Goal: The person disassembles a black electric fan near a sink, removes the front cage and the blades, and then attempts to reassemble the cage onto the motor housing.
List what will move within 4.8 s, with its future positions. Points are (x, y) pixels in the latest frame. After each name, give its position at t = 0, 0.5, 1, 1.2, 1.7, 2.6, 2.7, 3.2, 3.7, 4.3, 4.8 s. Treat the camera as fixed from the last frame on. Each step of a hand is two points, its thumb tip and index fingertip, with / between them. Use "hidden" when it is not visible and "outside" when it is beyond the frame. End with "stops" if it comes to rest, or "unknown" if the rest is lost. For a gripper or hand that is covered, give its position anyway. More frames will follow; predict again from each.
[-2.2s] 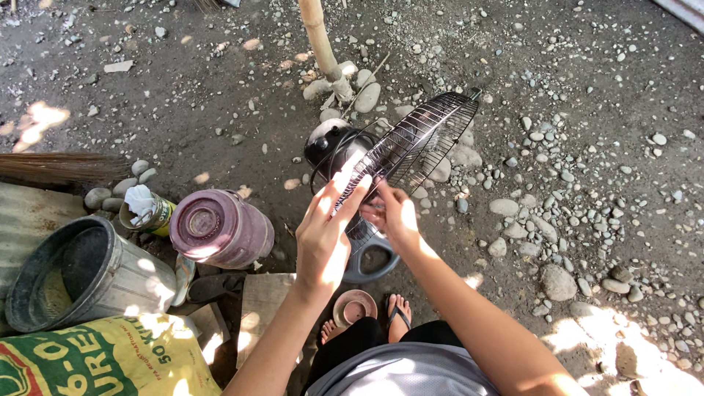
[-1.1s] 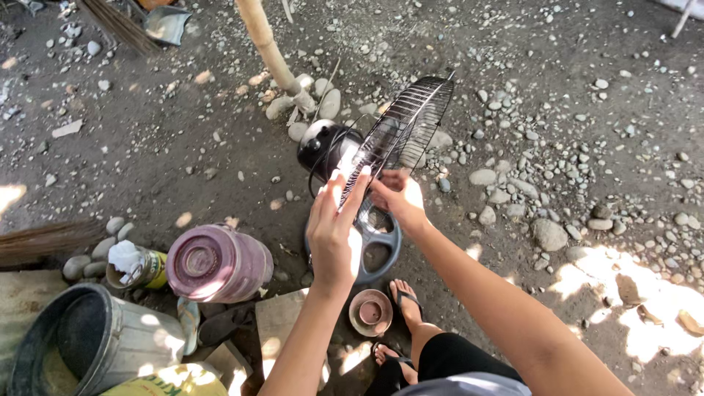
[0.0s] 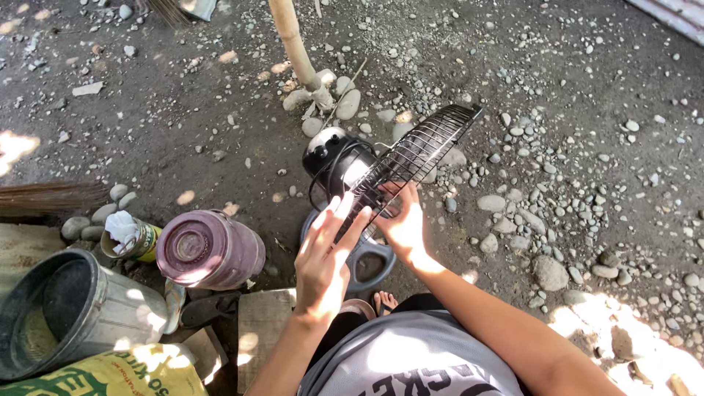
black wire rear fan cage: (407, 165) (410, 177) (413, 174) (415, 179) (411, 183) (405, 183) (405, 183) (404, 180) stops
black plastic cage lock nut: (389, 205) (389, 201) (384, 198) (384, 200) (384, 202) (374, 212) stops
left hand: (337, 240)/(364, 209) (338, 238)/(362, 211) (334, 225)/(348, 201) (336, 229)/(357, 201) (331, 238)/(356, 207) (330, 241)/(355, 212) (330, 243)/(355, 213) (335, 240)/(355, 211) stops
right hand: (368, 210)/(384, 186) (366, 208)/(387, 188) (365, 211)/(390, 189) (365, 211)/(389, 190) (362, 213)/(387, 190) (378, 197)/(377, 209) (382, 195)/(375, 210) (374, 218)/(392, 202) (367, 216)/(387, 198) (369, 217)/(388, 198) (392, 190)/(363, 223)

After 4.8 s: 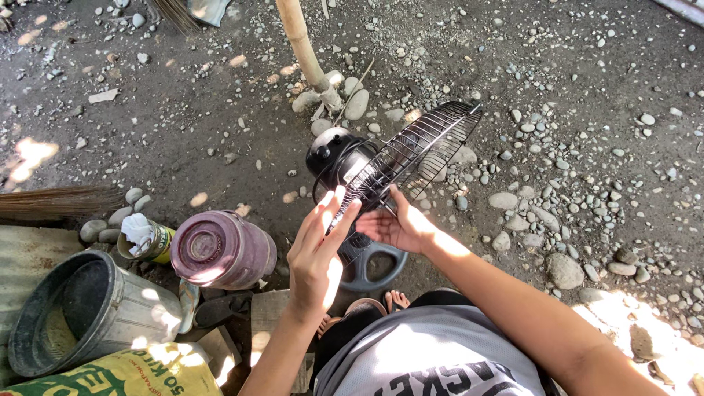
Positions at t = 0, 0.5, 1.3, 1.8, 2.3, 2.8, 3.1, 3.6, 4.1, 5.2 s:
black wire rear fan cage: (405, 165) (405, 164) (405, 162) (407, 163) (408, 166) (405, 164) (407, 164) (409, 162) (402, 156) (382, 192)
left hand: (336, 230)/(354, 202) (330, 229)/(354, 199) (331, 224)/(355, 200) (332, 229)/(355, 198) (331, 229)/(355, 199) (331, 228)/(354, 196) (335, 226)/(356, 199) (337, 230)/(358, 202) (335, 237)/(359, 198) (328, 166)/(343, 119)
right hand: (393, 182)/(365, 216) (409, 184)/(413, 194) (395, 185)/(418, 176) (367, 203)/(394, 178) (388, 179)/(384, 190) (374, 190)/(384, 188) (390, 181)/(376, 193) (377, 195)/(391, 188) (368, 200)/(387, 184) (374, 199)/(387, 180)

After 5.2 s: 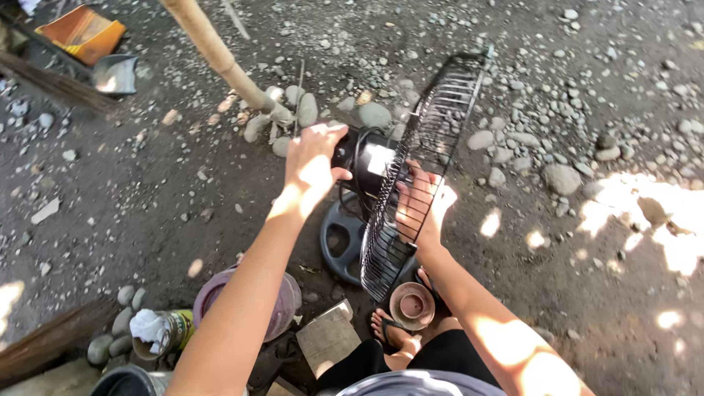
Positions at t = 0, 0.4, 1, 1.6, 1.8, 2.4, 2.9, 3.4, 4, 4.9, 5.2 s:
black plastic cage lock nut: (407, 181) (399, 185) (400, 185) (403, 188) (405, 187) (411, 179) (420, 182) (429, 186) (423, 187) (421, 183) (412, 185)
left hand: (349, 177)/(344, 125) (338, 186)/(336, 135) (339, 190)/(335, 139) (341, 189)/(335, 140) (344, 189)/(339, 140) (352, 184)/(346, 137) (359, 185)/(355, 136) (358, 194)/(352, 144) (360, 193)/(357, 141) (361, 190)/(355, 141) (356, 190)/(349, 141)
right hand: (404, 188)/(409, 164) (400, 188)/(406, 171) (402, 192)/(401, 179) (402, 186)/(407, 164) (402, 197)/(407, 169) (407, 192)/(410, 170) (424, 187)/(424, 167) (420, 203)/(430, 174) (411, 204)/(421, 169) (420, 182)/(417, 172) (415, 196)/(410, 181)

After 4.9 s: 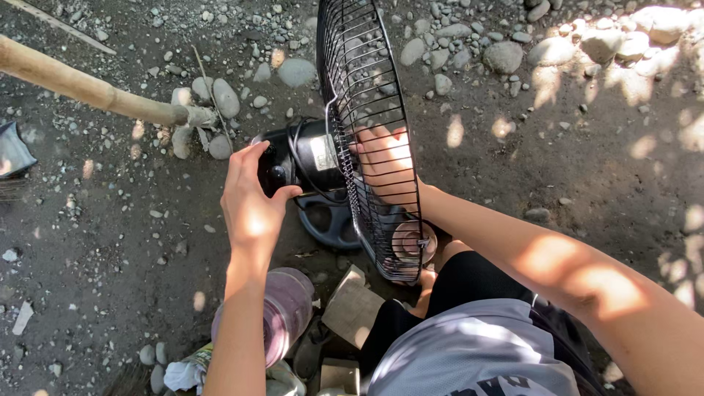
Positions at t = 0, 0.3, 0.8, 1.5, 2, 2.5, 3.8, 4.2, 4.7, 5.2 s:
black plastic cage lock nut: (356, 152) (352, 153) (346, 169) hidden hidden hidden (315, 155) hidden hidden hidden
left hand: (299, 190)/(263, 144) (295, 192)/(259, 147) (279, 201)/(247, 153) (401, 221)/(407, 208) (348, 184)/(351, 178) (370, 180)/(347, 180) (448, 222)/(451, 206) (619, 237)/(627, 222) outside outside
right hand: (358, 146)/(351, 137) (363, 159)/(352, 145) (351, 172)/(341, 150) (371, 170)/(351, 161) (353, 169)/(351, 160) (362, 172)/(349, 165) (547, 169)/(518, 175) outside outside outside

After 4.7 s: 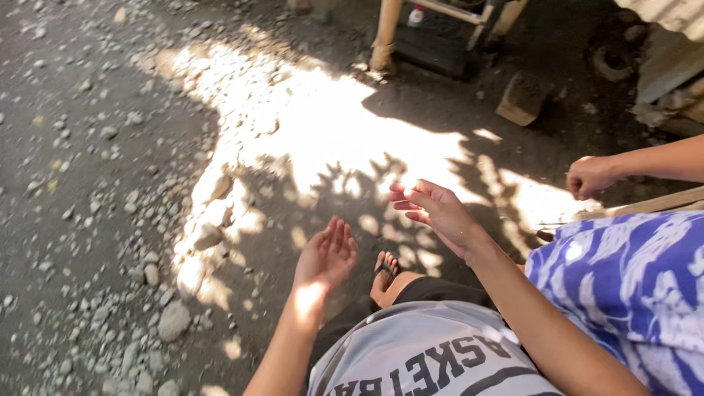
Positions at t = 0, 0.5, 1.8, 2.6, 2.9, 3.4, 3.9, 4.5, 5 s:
black three-blade fan propeller: hidden hidden outside outside outside outside outside (183, 90) (260, 208)
small black blade cap: hidden hidden outside outside outside outside outside (291, 143) (323, 257)
left hand: (327, 231)/(333, 219) (377, 56)/(384, 50) outside outside outside outside outside (308, 184)/(302, 176) (339, 290)/(331, 281)
right hand: (409, 192)/(399, 197) (474, 61)/(458, 61) outside outside outside outside outside/(162, 27) (204, 120)/(218, 124) (247, 236)/(256, 235)

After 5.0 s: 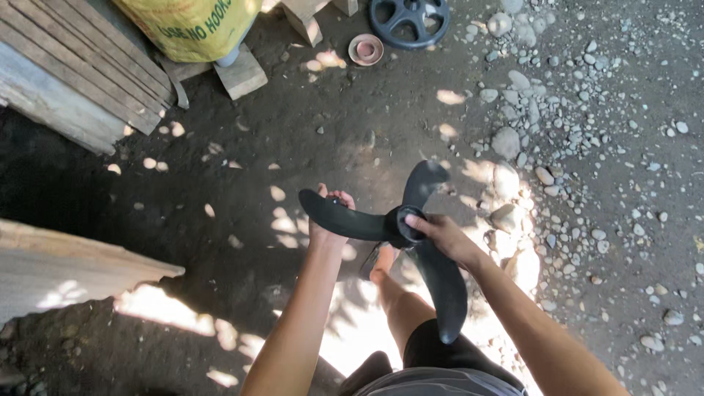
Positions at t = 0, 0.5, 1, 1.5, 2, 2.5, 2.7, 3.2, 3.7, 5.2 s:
black three-blade fan propeller: (407, 225) (368, 67) outside outside outside outside outside outside outside outside
small black blade cap: (333, 201) (346, 106) (323, 10) outside outside outside outside outside (280, 7) hidden
left hand: (317, 188)/(326, 194) (373, 125)/(369, 128) (338, 35)/(344, 27) (284, 1)/(292, 3) outside outside outside outside (278, 12)/(286, 13) outside
right hand: (418, 213)/(411, 224) (370, 81)/(386, 43) (412, 19)/(405, 22) (376, 36)/(375, 42) (354, 24)/(355, 31) outside (347, 3)/(344, 22) (366, 27)/(360, 33) outside (346, 32)/outside

